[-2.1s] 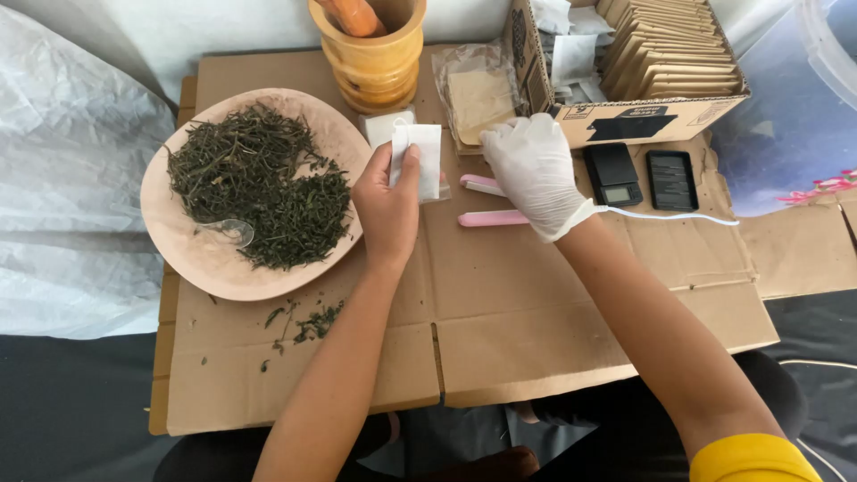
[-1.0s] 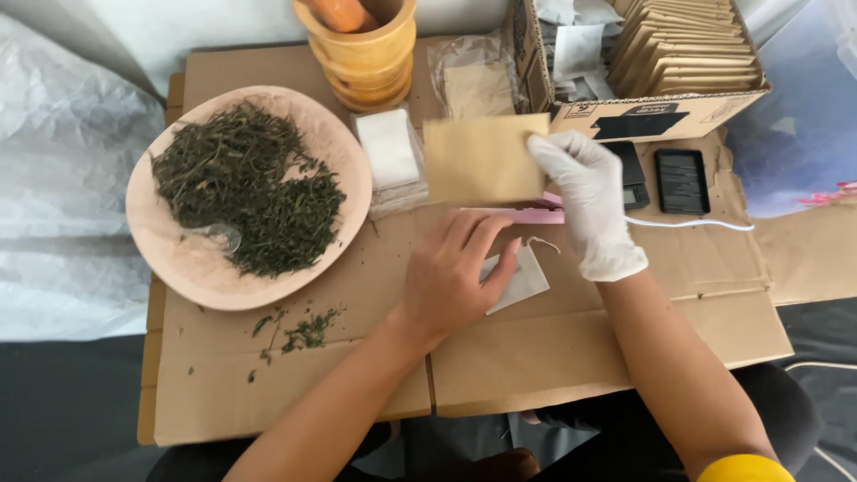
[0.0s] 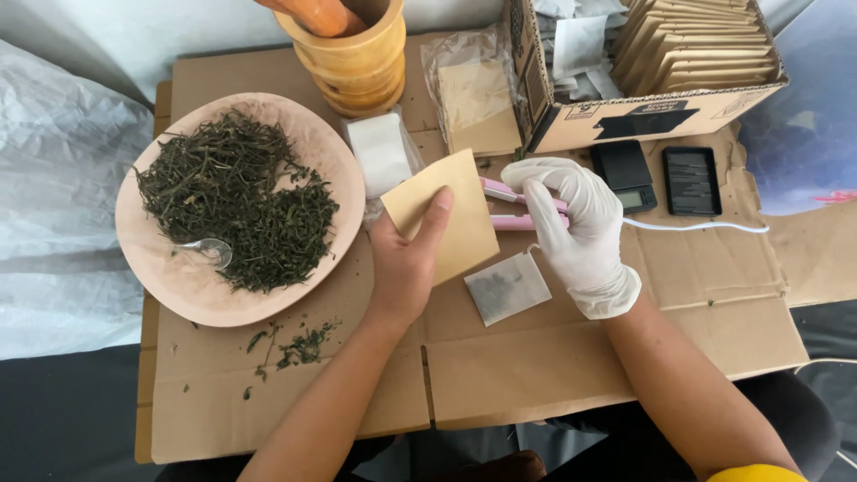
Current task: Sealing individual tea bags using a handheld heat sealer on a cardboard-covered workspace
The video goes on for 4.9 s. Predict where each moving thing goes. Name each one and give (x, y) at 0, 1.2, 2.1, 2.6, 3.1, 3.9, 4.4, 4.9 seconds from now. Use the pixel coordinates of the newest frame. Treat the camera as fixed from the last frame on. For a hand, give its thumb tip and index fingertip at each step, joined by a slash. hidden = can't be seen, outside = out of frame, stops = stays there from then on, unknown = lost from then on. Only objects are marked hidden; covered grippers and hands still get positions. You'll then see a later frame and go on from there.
kraft paper pouch: (442, 217) (469, 225) (458, 239) (459, 224) (460, 236) (470, 242) (477, 247) (447, 222)
left hand: (456, 198)/(458, 192) (486, 211)/(476, 229) (490, 252)/(514, 210) (472, 230)/(487, 181) (451, 229)/(480, 188) (437, 256)/(480, 198) (461, 252)/(484, 199) (427, 226)/(453, 173)
right hand: (525, 178)/(513, 182) (495, 203)/(512, 198) (473, 245)/(484, 235) (470, 239)/(471, 232) (481, 245)/(472, 231) (498, 268)/(485, 245) (481, 276)/(474, 257) (487, 257)/(469, 219)

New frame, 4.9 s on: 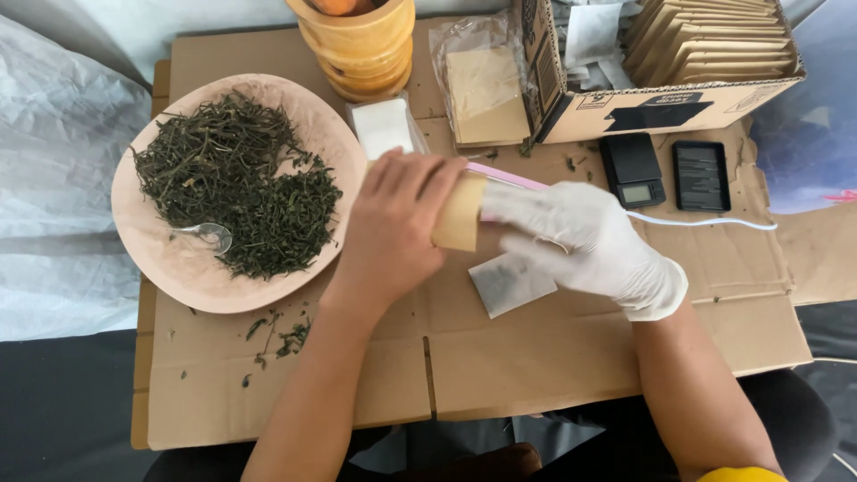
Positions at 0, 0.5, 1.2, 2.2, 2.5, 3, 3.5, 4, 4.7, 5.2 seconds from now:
white filled tea bag: (510, 283) (510, 283) (571, 153) (482, 247) (498, 248) (488, 261) (495, 259) (500, 250) (537, 222) (556, 198)
kraft paper pouch: (458, 213) (437, 187) (457, 203) (469, 204) (481, 222) (476, 228) (477, 231) (483, 221) (472, 202) (492, 234)
left hand: (437, 216)/(466, 162) (451, 191)/(434, 141) (493, 228)/(494, 170) (490, 209)/(500, 185) (505, 224)/(510, 199) (500, 244)/(516, 181) (512, 242)/(509, 201) (491, 239)/(509, 181) (496, 224)/(501, 179) (523, 269)/(540, 223)
right hand: (498, 250)/(481, 210) (534, 252)/(565, 244) (600, 128)/(590, 122) (487, 245)/(494, 240) (500, 227)/(505, 232) (495, 242)/(516, 255) (523, 234)/(519, 243) (514, 229)/(522, 236) (590, 209)/(585, 225) (591, 189)/(535, 201)

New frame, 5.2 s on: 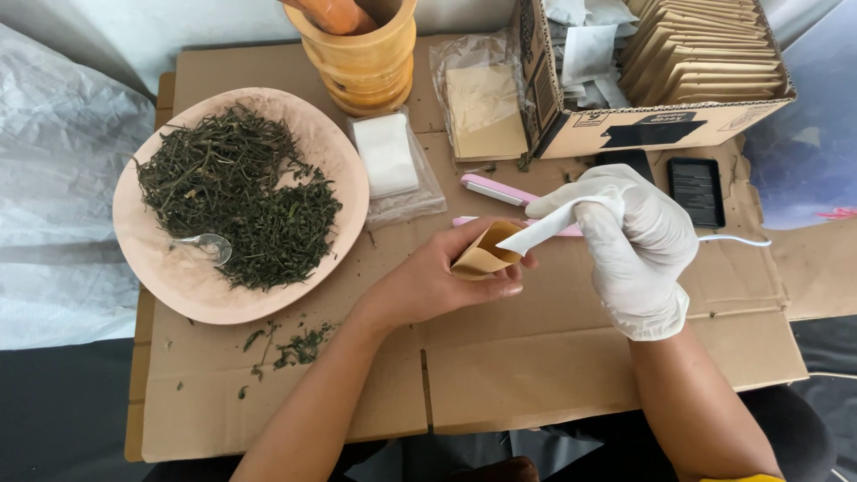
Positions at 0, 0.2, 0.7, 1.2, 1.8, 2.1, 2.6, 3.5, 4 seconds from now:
white filled tea bag: (546, 228) (545, 223) (516, 239) (519, 232) (518, 253) (497, 273) (487, 277) hidden hidden
kraft paper pouch: (487, 250) (493, 253) (480, 248) (481, 247) (470, 248) (472, 254) (466, 250) (476, 253) (476, 251)
left hand: (518, 285)/(535, 240) (520, 289)/(537, 244) (510, 286)/(524, 238) (509, 286)/(522, 227) (508, 278)/(519, 221) (469, 262)/(496, 211) (453, 244)/(492, 207) (465, 249)/(484, 211) (461, 247)/(486, 211)
right hand: (584, 211)/(530, 220) (589, 210)/(536, 222) (563, 220)/(539, 223) (557, 208)/(548, 222) (501, 249)/(490, 228) (497, 260)/(494, 270) (469, 301)/(511, 285) (466, 270)/(459, 226) (466, 262)/(459, 228)

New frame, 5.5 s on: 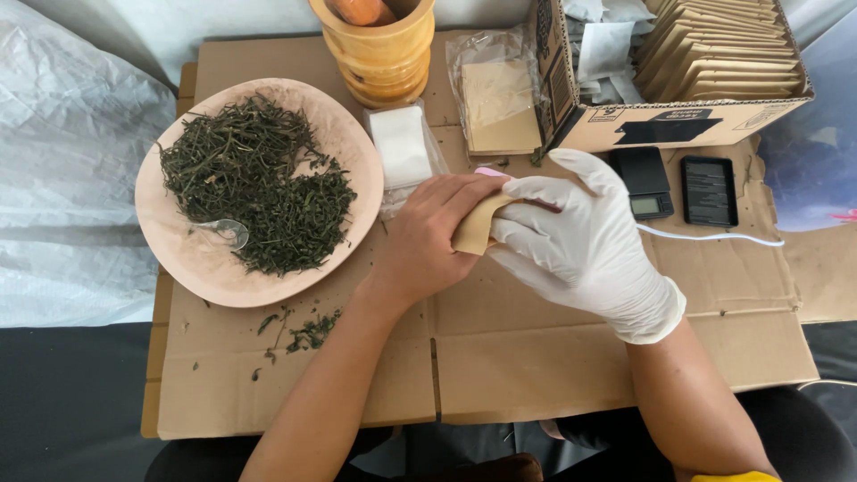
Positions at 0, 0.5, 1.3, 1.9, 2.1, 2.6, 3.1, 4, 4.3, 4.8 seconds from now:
kraft paper pouch: (479, 224) (475, 220) (495, 245) (490, 256) (492, 235) (429, 181) (448, 190) (508, 238) (508, 243) (504, 258)
pink handheld heat sealer: (516, 190) (516, 190) (516, 190) (516, 190) (516, 190) (534, 209) (565, 154) (575, 181) (582, 189) (579, 215)
left hand: (499, 232)/(503, 183) (508, 234)/(483, 257) (488, 200)/(486, 202) (472, 193)/(472, 199) (499, 203)/(493, 189) (413, 156)/(410, 144) (451, 176)/(434, 155) (523, 224)/(517, 229) (519, 234)/(514, 239) (521, 249)/(511, 261)
right hand: (490, 236)/(511, 240) (516, 210)/(509, 202) (530, 202)/(538, 202) (496, 197)/(500, 198) (517, 182)/(522, 182) (497, 241)/(514, 169) (545, 162)/(560, 112) (555, 161)/(548, 164) (544, 173)/(538, 176) (541, 189)/(555, 226)

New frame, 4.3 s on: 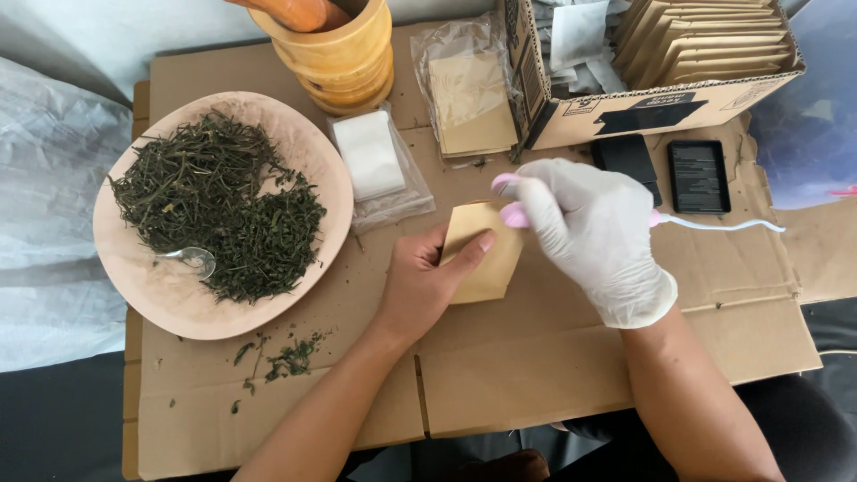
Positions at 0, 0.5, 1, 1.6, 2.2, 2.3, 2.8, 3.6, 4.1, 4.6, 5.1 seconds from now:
kraft paper pouch: (482, 253) (481, 266) (492, 270) (492, 271) (480, 272) (480, 274) (445, 281) (464, 167) (441, 187) (458, 199) (463, 206)
pink handheld heat sealer: (542, 205) (548, 226) (555, 224) (550, 231) (563, 229) (569, 229) (568, 244) (582, 225) (565, 232) (579, 219) (594, 208)
left hand: (493, 242)/(488, 248) (498, 256)/(489, 269) (515, 251)/(509, 265) (499, 256)/(493, 280) (487, 257)/(469, 289) (487, 258)/(468, 289) (479, 264)/(457, 269) (451, 220)/(440, 190) (490, 234)/(499, 237) (497, 250)/(505, 259) (500, 261)/(507, 276)
right hand: (511, 180)/(507, 181) (513, 192)/(531, 230) (532, 180)/(543, 231) (535, 179)/(543, 236) (537, 184)/(549, 236) (534, 189)/(553, 243) (516, 201)/(544, 248) (553, 169)/(556, 223) (524, 181)/(537, 236) (560, 172)/(555, 222) (583, 158)/(566, 208)

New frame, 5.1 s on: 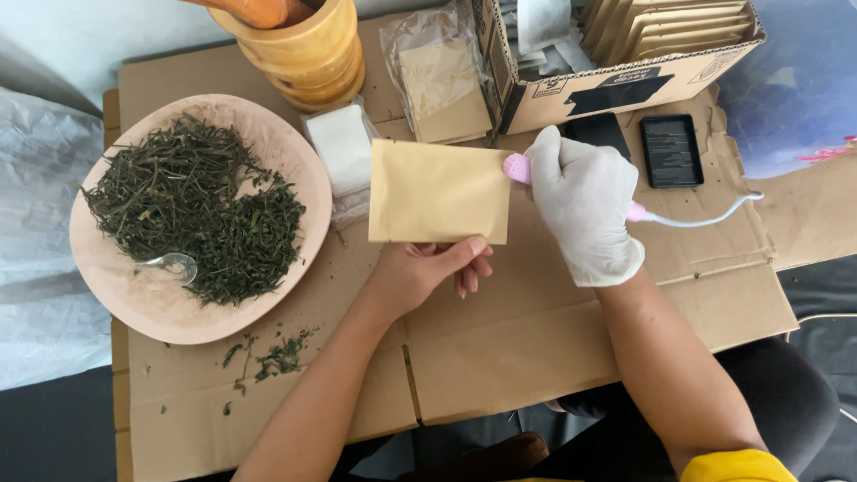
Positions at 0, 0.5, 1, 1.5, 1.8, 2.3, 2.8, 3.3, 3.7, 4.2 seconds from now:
kraft paper pouch: (439, 193) (442, 192) (460, 220) (440, 215) (455, 214) (475, 234) (455, 226) (443, 222) (395, 198) (426, 213)
pink handheld heat sealer: (562, 185) (559, 191) (547, 203) (549, 166) (526, 192) (536, 198) (559, 185) (548, 186) (540, 195) (514, 219)
left hand: (479, 245)/(487, 260) (453, 248)/(460, 230) (462, 223)/(448, 225) (416, 207)/(416, 196) (466, 222)/(458, 212) (466, 222)/(462, 225) (441, 218)/(432, 218) (430, 206)/(418, 205) (350, 182)/(340, 185) (390, 189)/(384, 187)
right hand: (555, 139)/(543, 189) (521, 141)/(526, 192) (503, 169)/(522, 220) (538, 129)/(509, 165) (496, 168)/(484, 190) (511, 163)/(504, 212) (520, 154)/(520, 198) (509, 151)/(514, 193) (484, 165)/(506, 191) (458, 177)/(457, 150)

